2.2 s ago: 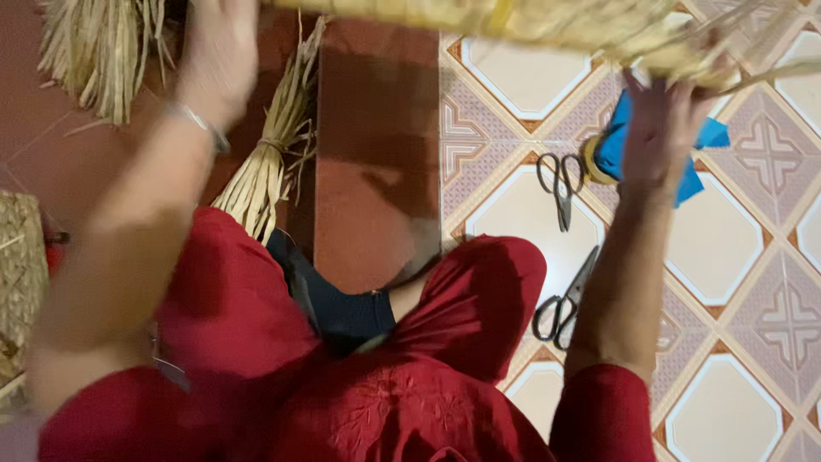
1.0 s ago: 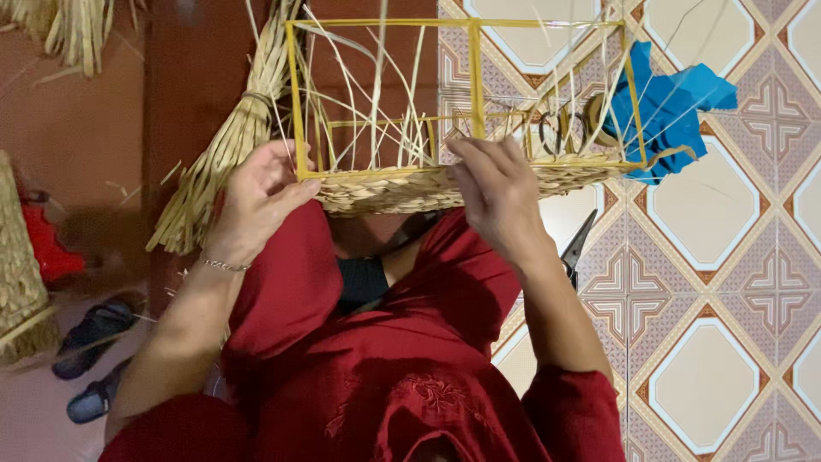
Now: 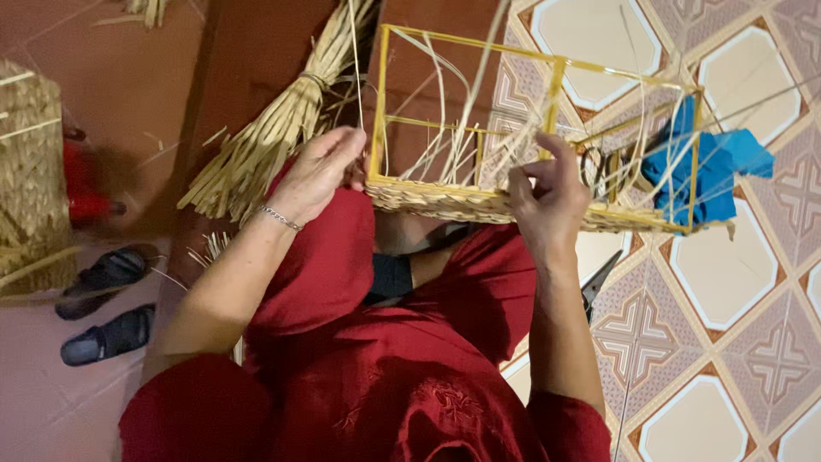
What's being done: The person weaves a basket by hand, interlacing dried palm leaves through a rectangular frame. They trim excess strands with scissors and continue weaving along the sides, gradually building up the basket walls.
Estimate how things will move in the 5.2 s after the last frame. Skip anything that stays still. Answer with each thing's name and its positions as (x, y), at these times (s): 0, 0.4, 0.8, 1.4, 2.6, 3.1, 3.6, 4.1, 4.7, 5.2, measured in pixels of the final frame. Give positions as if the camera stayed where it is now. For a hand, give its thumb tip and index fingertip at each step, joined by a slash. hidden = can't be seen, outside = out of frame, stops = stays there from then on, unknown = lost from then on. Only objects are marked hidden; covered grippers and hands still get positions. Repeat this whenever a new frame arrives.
rectangular basket frame with woven side: (532, 148) (536, 138) (533, 123) (486, 98) (495, 95) (498, 95) (495, 91) (497, 91) (492, 92) (491, 97)
left hand: (365, 141)/(370, 152) (387, 124)/(384, 150) (390, 117)/(403, 111) (236, 143)/(238, 140) (248, 158)/(256, 153) (242, 147)/(238, 133) (275, 177)/(276, 186) (238, 171)/(248, 169) (244, 151)/(243, 149) (241, 184)/(243, 179)
right hand: (520, 170)/(536, 144) (532, 167)/(541, 147) (538, 165)/(547, 157) (507, 172)/(505, 169) (504, 156)/(503, 155) (510, 156)/(510, 152) (507, 154)/(509, 153) (513, 153)/(509, 149) (505, 155)/(504, 153) (500, 156)/(499, 156)

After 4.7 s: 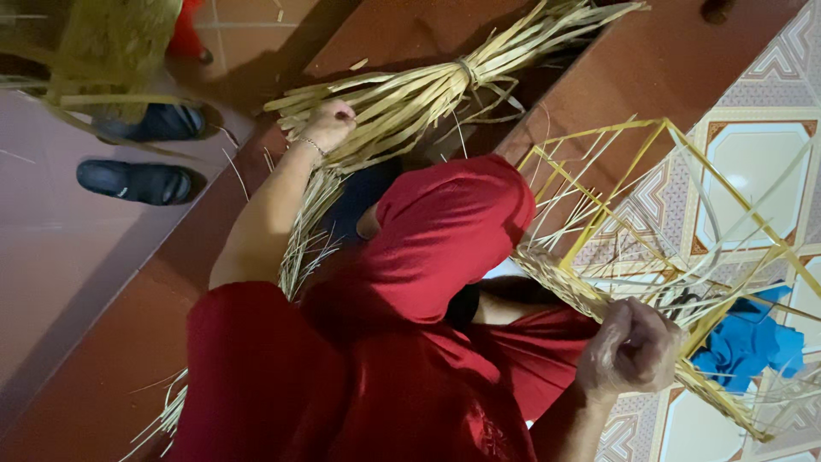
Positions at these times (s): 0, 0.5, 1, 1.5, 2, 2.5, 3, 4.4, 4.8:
rectangular basket frame with woven side: (667, 263) (663, 268) (673, 281) (685, 299) (687, 328) (701, 419) (643, 413) stops
long dried palm leaf strip: hidden hidden hidden (322, 131) (239, 142) (469, 261) (567, 419) outside outside
left hand: (367, 112)/(366, 107) (344, 137)/(346, 131) (362, 131)/(353, 120) (357, 142)/(346, 121) (193, 168)/(184, 163) (457, 269)/(473, 251) (505, 407)/(507, 389) (564, 459)/(564, 456) outside
right hand: (627, 304)/(630, 307) (622, 302)/(624, 307) (605, 293)/(617, 299) (580, 284)/(605, 291) (573, 282)/(594, 291) (512, 338)/(546, 316) outside outside outside

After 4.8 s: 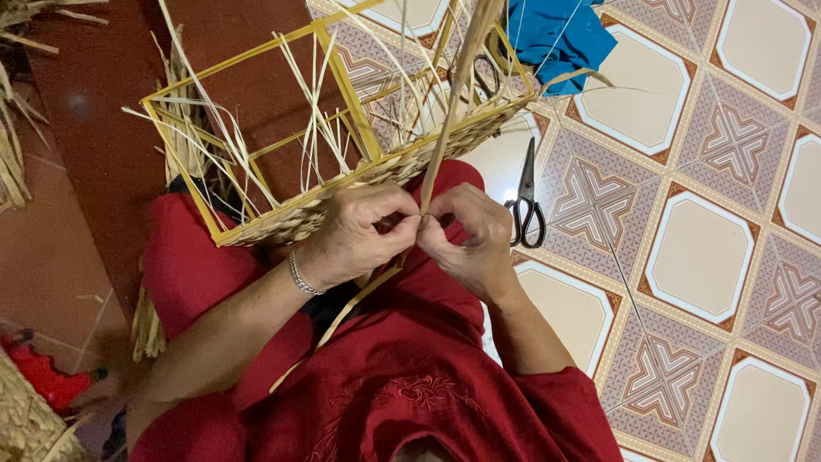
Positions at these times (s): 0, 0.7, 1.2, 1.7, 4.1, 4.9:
rectangular basket frame with woven side: (340, 128) (340, 128) (340, 128) (340, 128) (365, 113) (388, 99)
long dried palm leaf strip: (423, 212) (423, 212) (418, 214) (425, 216) (631, 215) (519, 248)
left hand: (418, 218)/(413, 221) (420, 221)/(419, 211) (412, 214)/(415, 217) (411, 215)/(412, 209) (257, 215)/(246, 202) (253, 163)/(252, 166)
right hand: (429, 219)/(435, 217) (439, 215)/(437, 213) (424, 222)/(423, 211) (433, 205)/(441, 200) (668, 175)/(663, 174) (450, 157)/(442, 147)

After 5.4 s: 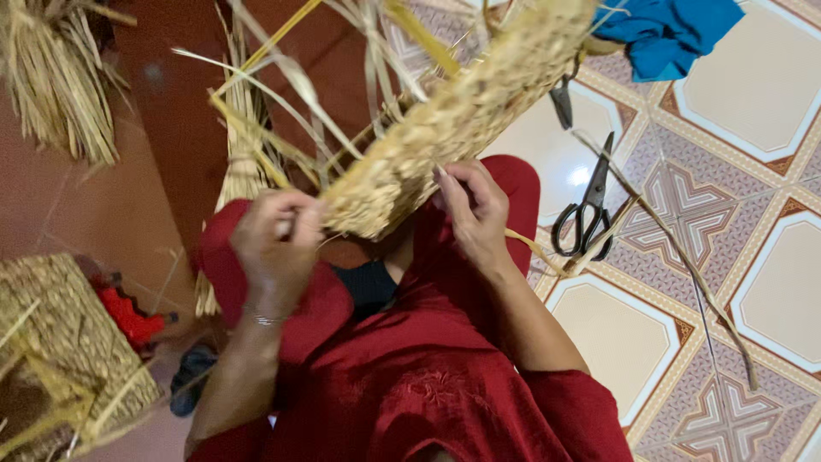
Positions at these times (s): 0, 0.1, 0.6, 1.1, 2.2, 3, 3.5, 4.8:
rectangular basket frame with woven side: (410, 109) (422, 117) (441, 124) (453, 119) (459, 112) (458, 114) (445, 132) (433, 135)
long dried palm leaf strip: (539, 253) (530, 262) (513, 272) (504, 274) (496, 275) (492, 272) (472, 274) (471, 348)
left hand: (312, 196)/(306, 196) (341, 216)/(334, 215) (360, 245)/(359, 229) (360, 237)/(371, 229) (346, 225)/(340, 216) (348, 257)/(349, 252) (372, 260)/(360, 254) (369, 252)/(373, 242)
right hand: (448, 178)/(440, 170) (442, 212)/(435, 201) (402, 244)/(399, 233) (392, 238)/(398, 240) (383, 247)/(370, 225) (392, 237)/(377, 222) (442, 266)/(450, 260) (551, 406)/(532, 420)

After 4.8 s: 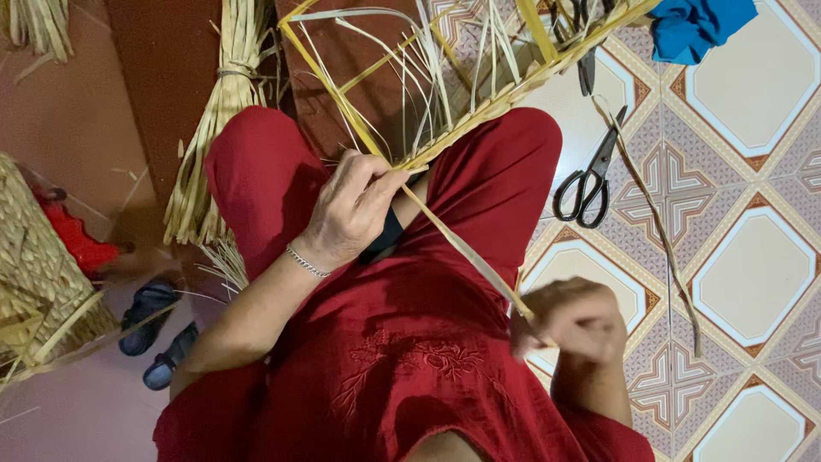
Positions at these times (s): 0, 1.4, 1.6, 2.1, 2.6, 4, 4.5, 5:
rectangular basket frame with woven side: (475, 64) (486, 57) (488, 56) (488, 57) (479, 60) (478, 57) (484, 50) (484, 48)
long dried palm leaf strip: (494, 280) (553, 334) (515, 339) (429, 326) (433, 297) (431, 271) (413, 301) (392, 247)
left hand: (391, 180)/(402, 167) (398, 178)/(402, 165) (400, 175)/(386, 166) (401, 186)/(398, 162) (384, 161)/(389, 150) (398, 163)/(396, 151) (393, 178)/(400, 157) (387, 167)/(380, 152)

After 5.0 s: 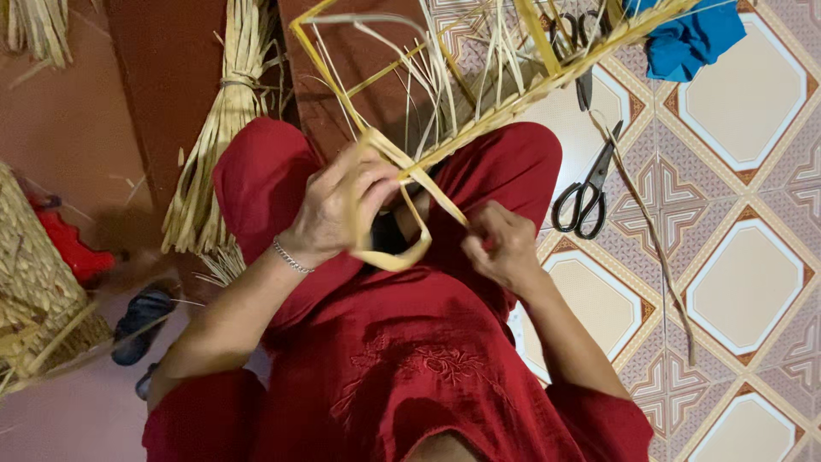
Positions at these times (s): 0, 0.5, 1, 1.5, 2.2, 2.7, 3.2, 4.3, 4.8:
long dried palm leaf strip: (398, 261) (503, 229) (495, 226) (501, 253) (532, 248) (625, 260) (495, 280) (423, 277) (465, 219)
left hand: (396, 183)/(390, 169) (395, 183)/(392, 171) (403, 192)/(395, 158) (405, 181)/(398, 162) (406, 184)/(402, 169) (390, 168)/(398, 156) (410, 196)/(393, 176) (410, 152)/(415, 143) (410, 159)/(409, 152)
right hand: (473, 229)/(476, 228) (573, 291)/(585, 295) (528, 222)/(534, 201) (426, 200)/(436, 201) (613, 301)/(606, 275) outside/(806, 353) (535, 305)/(519, 321) (423, 176)/(433, 177) (423, 179)/(433, 176)

